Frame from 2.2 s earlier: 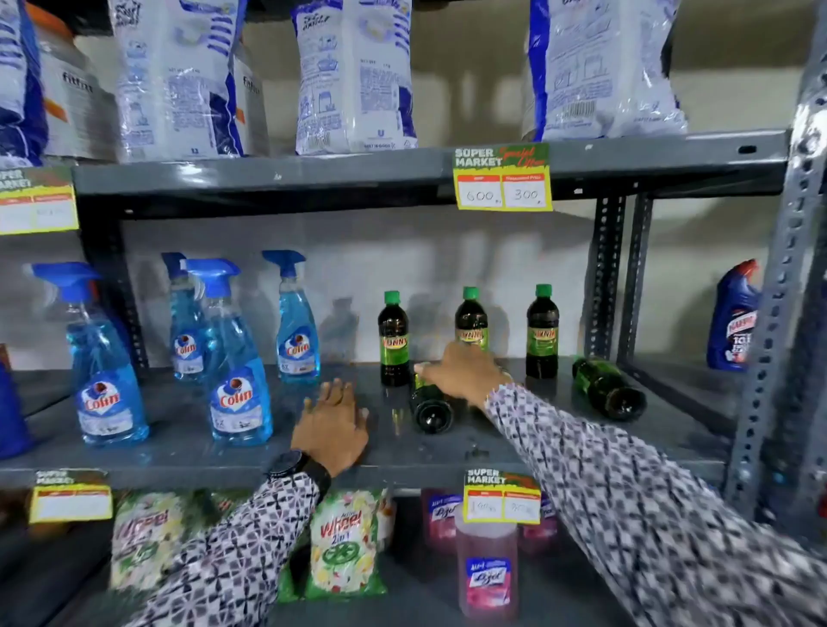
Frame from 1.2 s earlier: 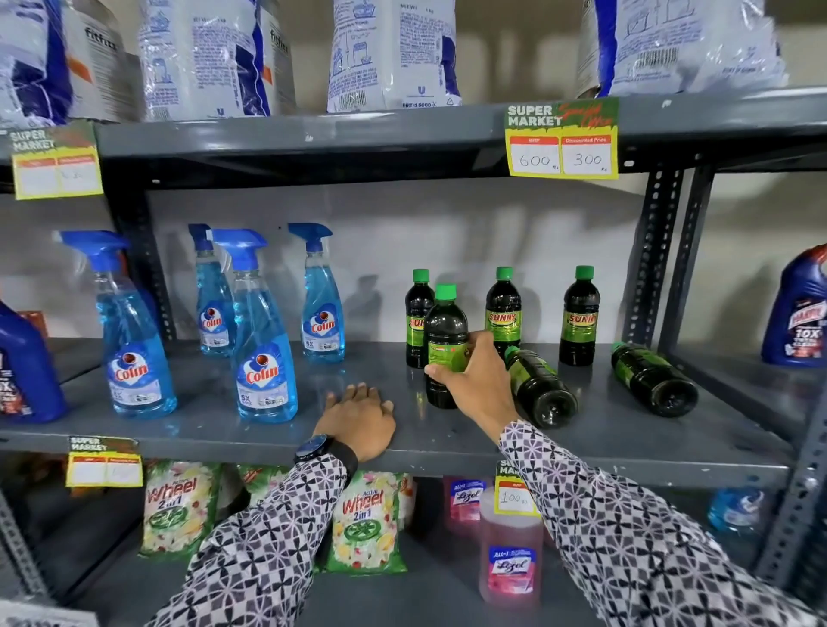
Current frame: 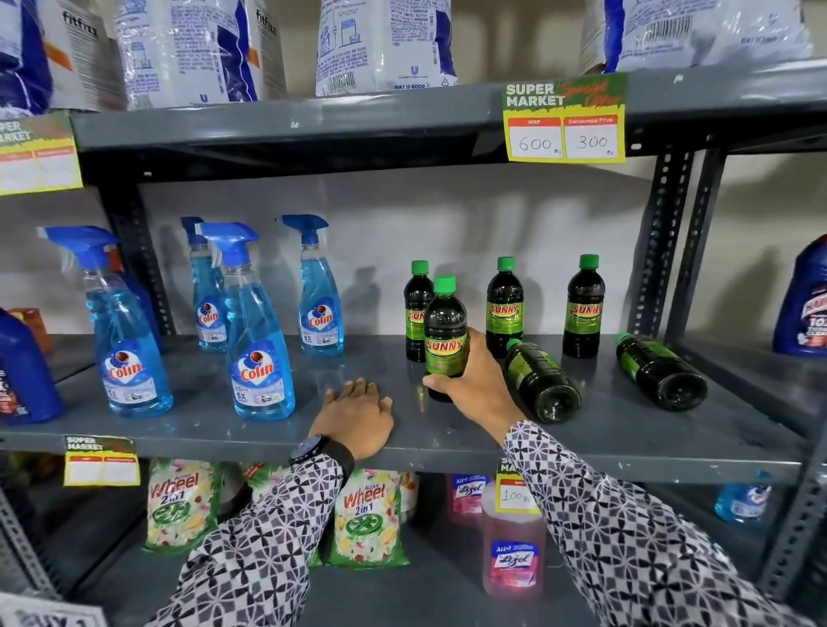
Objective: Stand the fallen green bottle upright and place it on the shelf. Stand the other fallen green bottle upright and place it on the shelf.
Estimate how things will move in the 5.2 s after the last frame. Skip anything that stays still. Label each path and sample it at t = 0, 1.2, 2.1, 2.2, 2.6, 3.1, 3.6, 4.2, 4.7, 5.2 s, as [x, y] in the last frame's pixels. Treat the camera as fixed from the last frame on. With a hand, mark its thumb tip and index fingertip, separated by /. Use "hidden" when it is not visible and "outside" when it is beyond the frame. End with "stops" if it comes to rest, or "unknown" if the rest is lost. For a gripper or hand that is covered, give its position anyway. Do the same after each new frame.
dark Sunny bottle with green cap: [446, 340] [438, 370] stops
dark Sunny bottle with green cap: [540, 380] [540, 380] [548, 325] [551, 331] [550, 339] [554, 339] [557, 339] [569, 366] [572, 371] [576, 372]
right hand: [424, 382]/[455, 333] [429, 396]/[461, 350] [532, 336]/[555, 332] [535, 344]/[561, 336] [541, 362]/[559, 327] [540, 373]/[563, 322] [521, 372]/[563, 334] [543, 422]/[566, 372] [549, 431]/[566, 377] [676, 322]/[687, 329]

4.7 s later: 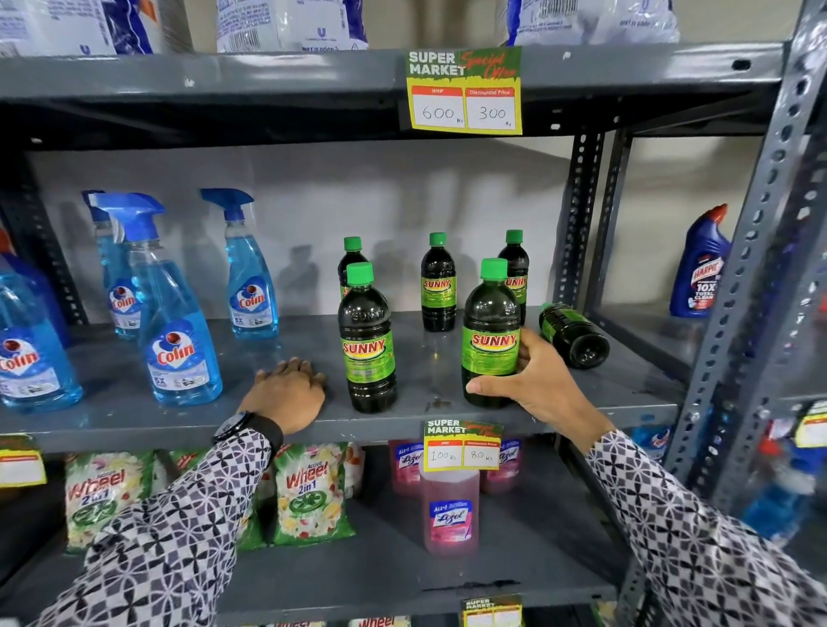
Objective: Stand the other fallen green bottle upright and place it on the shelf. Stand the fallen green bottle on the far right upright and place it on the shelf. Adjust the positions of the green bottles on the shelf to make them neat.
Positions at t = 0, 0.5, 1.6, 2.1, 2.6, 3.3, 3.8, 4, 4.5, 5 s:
dark Sunny bottle with green cap: [367, 341] [367, 341] [367, 341] [367, 341] [367, 341] [367, 341] [367, 341] [367, 341] [350, 340] [341, 343]
dark Sunny bottle with green cap: [572, 336] [567, 334] [561, 303] [561, 303] [563, 303] [588, 332] stops
left hand: [316, 379]/[308, 373] [315, 380]/[312, 374] [314, 381]/[312, 372] [314, 379]/[308, 371] [311, 379]/[306, 372] [316, 380]/[312, 370] [307, 366]/[311, 351] [324, 372]/[330, 343] [329, 385]/[330, 344] [328, 403]/[318, 348]
right hand: [469, 392]/[489, 343] [582, 289]/[593, 295] [532, 324]/[580, 304] [534, 321]/[578, 287] [538, 335]/[582, 303] [559, 375]/[604, 331] [587, 344]/[613, 340] [434, 389]/[440, 360] [355, 395]/[371, 343] [349, 398]/[360, 344]

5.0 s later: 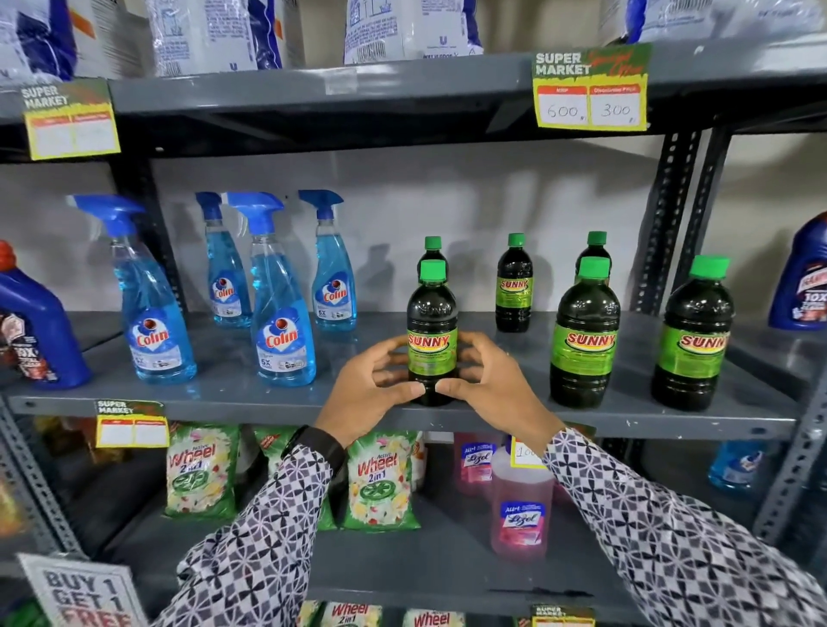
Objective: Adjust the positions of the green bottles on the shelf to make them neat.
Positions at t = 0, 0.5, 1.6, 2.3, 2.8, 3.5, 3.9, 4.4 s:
dark Sunny bottle with green cap: [585, 336] [585, 336] [585, 336] [564, 336] [561, 336] stops
dark Sunny bottle with green cap: [694, 336] [694, 336] [694, 336] [694, 336] [694, 336] [694, 336] [683, 336] [671, 337]
left hand: [421, 391]/[411, 339] [424, 391]/[414, 338] [517, 378]/[517, 345] [555, 363]/[551, 328] [555, 379]/[540, 330] [688, 387]/[678, 352] [680, 369]/[658, 331] [671, 379]/[648, 333]
right hand: [439, 389]/[449, 338] [443, 385]/[451, 334] [595, 365]/[604, 329] [570, 382]/[585, 339] [571, 382]/[585, 336] [738, 364]/[741, 344] [689, 390]/[702, 341] [683, 388]/[690, 339]

